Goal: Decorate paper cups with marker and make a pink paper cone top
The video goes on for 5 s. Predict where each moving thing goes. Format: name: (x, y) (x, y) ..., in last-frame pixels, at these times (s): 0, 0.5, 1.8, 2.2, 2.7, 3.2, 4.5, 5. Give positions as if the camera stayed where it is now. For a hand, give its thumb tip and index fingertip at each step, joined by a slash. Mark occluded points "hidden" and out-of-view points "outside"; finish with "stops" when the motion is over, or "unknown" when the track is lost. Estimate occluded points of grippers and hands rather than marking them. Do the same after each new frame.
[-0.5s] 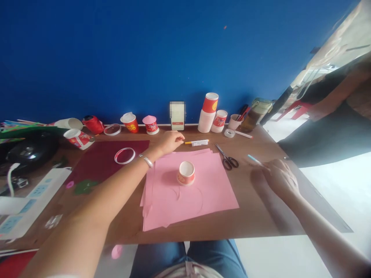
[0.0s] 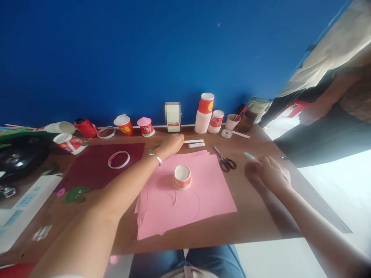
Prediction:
light blue and white marker: (256, 161) (259, 160) (264, 163) (264, 163) (264, 163) (264, 163) hidden hidden
white marker with yellow end: (193, 141) (184, 134) (197, 165) (214, 162) (211, 170) (199, 174) (198, 184) (198, 186)
short red and white paper cup: (183, 177) (183, 177) (182, 175) (185, 170) (178, 165) stops
yellow marker cap: hidden (196, 125) (187, 151) stops
left hand: (181, 142)/(182, 143) (177, 143)/(175, 142) (181, 178)/(181, 158) (191, 175)/(188, 163) (174, 159)/(183, 161) (178, 165)/(183, 161) stops
right hand: (259, 162)/(257, 162) (253, 159)/(251, 154) (195, 170)/(188, 165) (216, 169)/(206, 165) (208, 173)/(202, 168) (199, 180)/(192, 170) (193, 181)/(192, 183) (193, 182)/(191, 186)

